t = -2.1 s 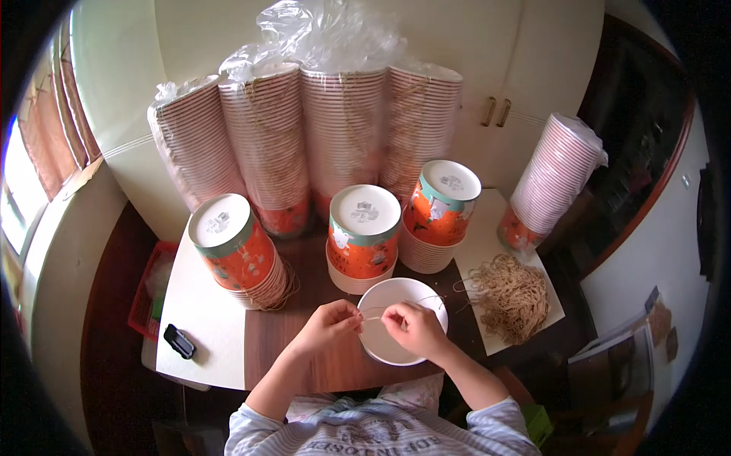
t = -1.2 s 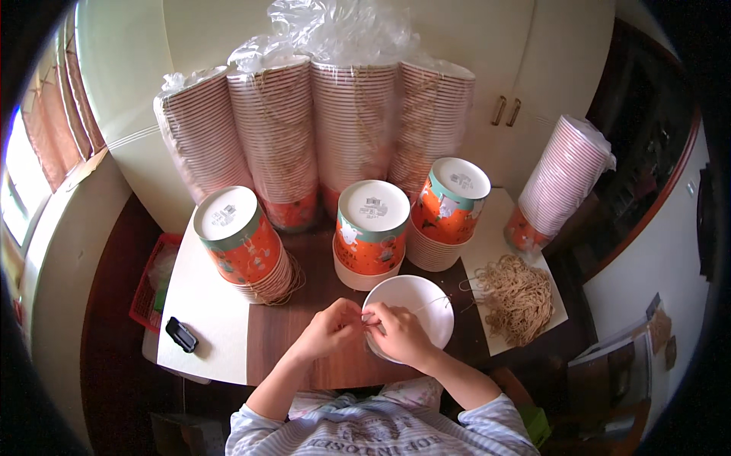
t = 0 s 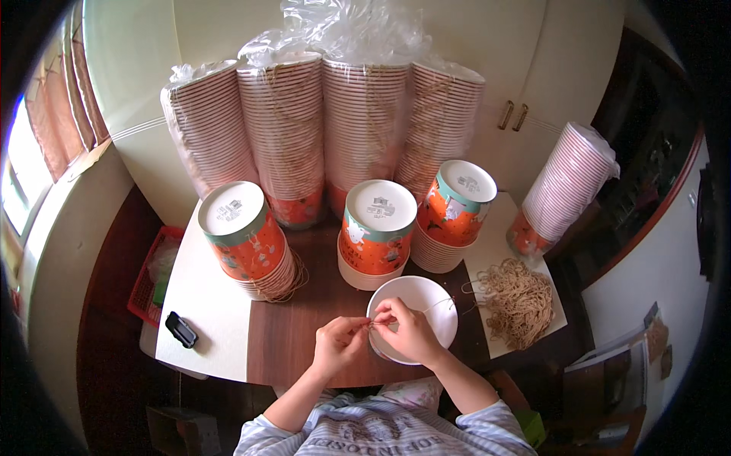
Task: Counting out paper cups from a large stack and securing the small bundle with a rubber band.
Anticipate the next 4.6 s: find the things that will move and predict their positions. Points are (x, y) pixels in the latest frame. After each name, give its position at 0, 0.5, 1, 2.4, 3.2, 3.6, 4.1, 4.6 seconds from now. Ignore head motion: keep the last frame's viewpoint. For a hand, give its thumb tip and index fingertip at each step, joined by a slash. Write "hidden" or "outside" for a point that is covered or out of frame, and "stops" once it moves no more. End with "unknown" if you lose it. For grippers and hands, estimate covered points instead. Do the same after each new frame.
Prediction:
left hand: (363, 330)/(366, 321) (367, 327)/(367, 320) (364, 324)/(363, 315) (372, 326)/(367, 321) (365, 324)/(358, 317) (361, 317)/(353, 313) (354, 311)/(347, 305) (358, 316)/(354, 304)
right hand: (376, 324)/(381, 311) (376, 324)/(383, 312) (378, 330)/(381, 322) (382, 322)/(383, 319) (383, 326)/(384, 323) stops

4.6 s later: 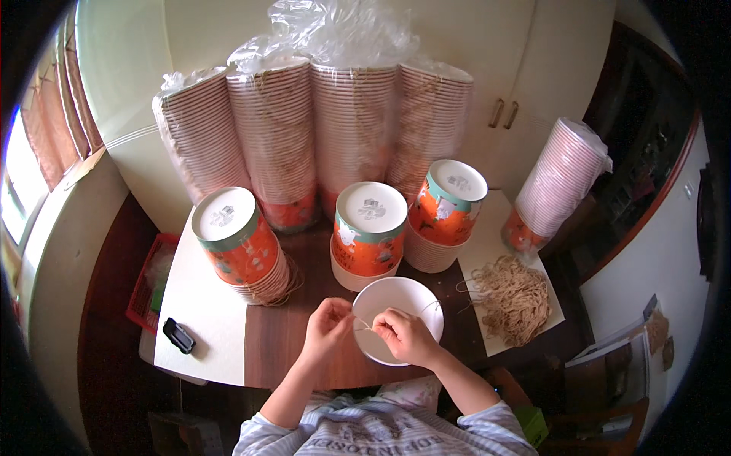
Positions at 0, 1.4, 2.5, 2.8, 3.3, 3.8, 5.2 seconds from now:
orange printed paper tub: (397, 319) (391, 313) (388, 309) (387, 306) (386, 306) (334, 376) (239, 231)
piece of tan twine: (370, 328) (404, 343) (414, 331) (411, 326) (407, 303) (341, 321) hidden
left hand: (352, 318)/(347, 306) (352, 350)/(350, 346) (360, 345)/(363, 347) (361, 342)/(364, 344) (344, 332)/(341, 332) (277, 342)/(284, 336) (211, 248)/(215, 253)
right hand: (377, 329)/(380, 327) (359, 376)/(360, 368) (373, 377)/(376, 379) (371, 375)/(375, 377) (401, 350)/(397, 340) (378, 309)/(374, 304) (280, 225)/(277, 224)

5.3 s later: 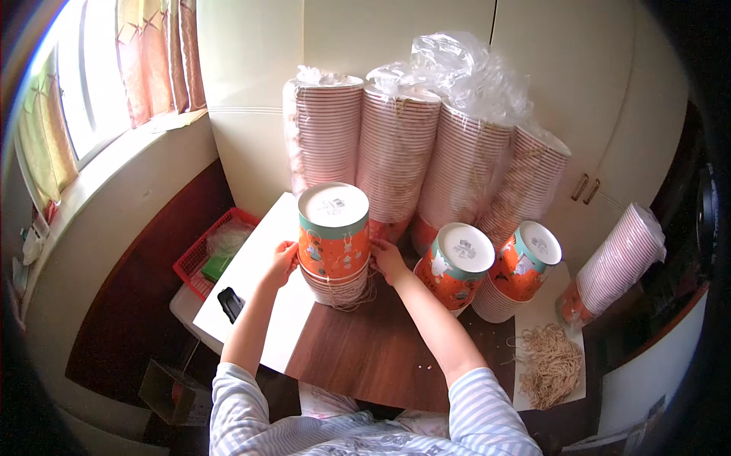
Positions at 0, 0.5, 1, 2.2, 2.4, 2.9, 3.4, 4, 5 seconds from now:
orange printed paper tub: (456, 266) (456, 266) (456, 266) (454, 266) (454, 266) (457, 264) (485, 233) (520, 302) (460, 309)
left hand: (296, 241)/(299, 245) (296, 244)/(299, 249) (297, 245)/(299, 251) (399, 331)/(407, 311) (407, 323)/(418, 305) (413, 318)/(423, 302) (414, 314)/(424, 296) (422, 335)/(425, 316) (430, 373)/(440, 366)
right hand: (367, 242)/(364, 239) (367, 244)/(363, 240) (366, 246)/(363, 243) (453, 265)/(458, 266) (452, 265)/(459, 266) (454, 262)/(462, 265) (509, 225)/(511, 229) (571, 313)/(566, 290) (512, 330)/(519, 308)

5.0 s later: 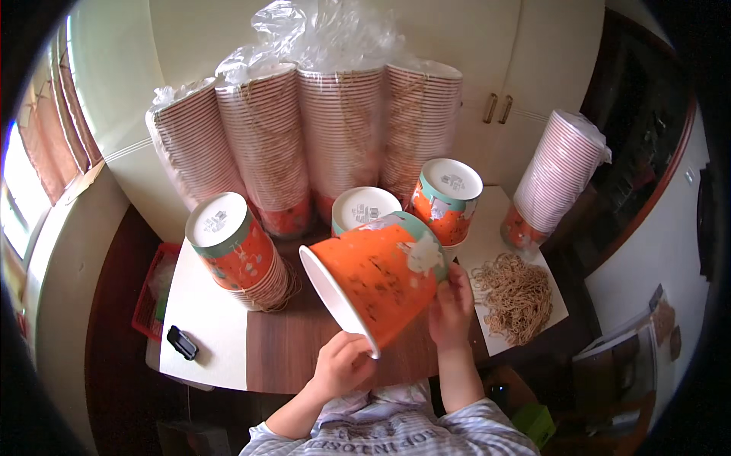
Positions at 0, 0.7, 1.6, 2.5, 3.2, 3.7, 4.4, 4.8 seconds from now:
orange printed paper tub: (375, 280) (379, 310) (393, 322) (390, 345) stops
piece of tan twine: hidden hidden hidden (419, 322) (427, 319) (427, 318) (356, 353) (357, 348)
left hand: (371, 353)/(374, 345) (358, 347)/(357, 342) (382, 374)/(387, 366) (336, 359)/(342, 349) (336, 366)/(336, 348) (340, 366)/(339, 353) (303, 361)/(312, 366) (342, 349)/(345, 342)
right hand: (443, 287)/(445, 260) (369, 345)/(368, 342) (464, 310)/(463, 308) (355, 347)/(355, 344) (354, 351)/(353, 348) (352, 354)/(354, 350) (365, 361)/(364, 348) (375, 343)/(369, 338)

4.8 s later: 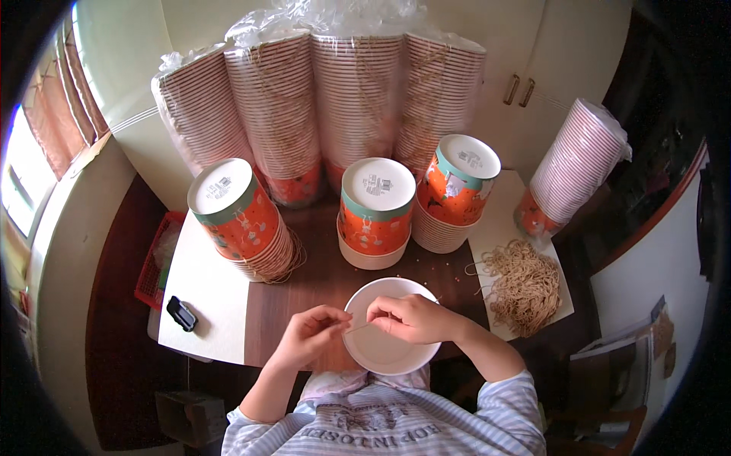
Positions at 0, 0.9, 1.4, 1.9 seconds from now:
piece of tan twine: (359, 327) (407, 314) (407, 301) (346, 320)
left hand: (342, 328)/(346, 320) (340, 324)/(339, 323) (340, 322)/(338, 316) (331, 337)/(331, 327)
right hand: (378, 324)/(372, 317) (358, 357)/(355, 352) (352, 329)/(352, 324) (349, 325)/(353, 321)

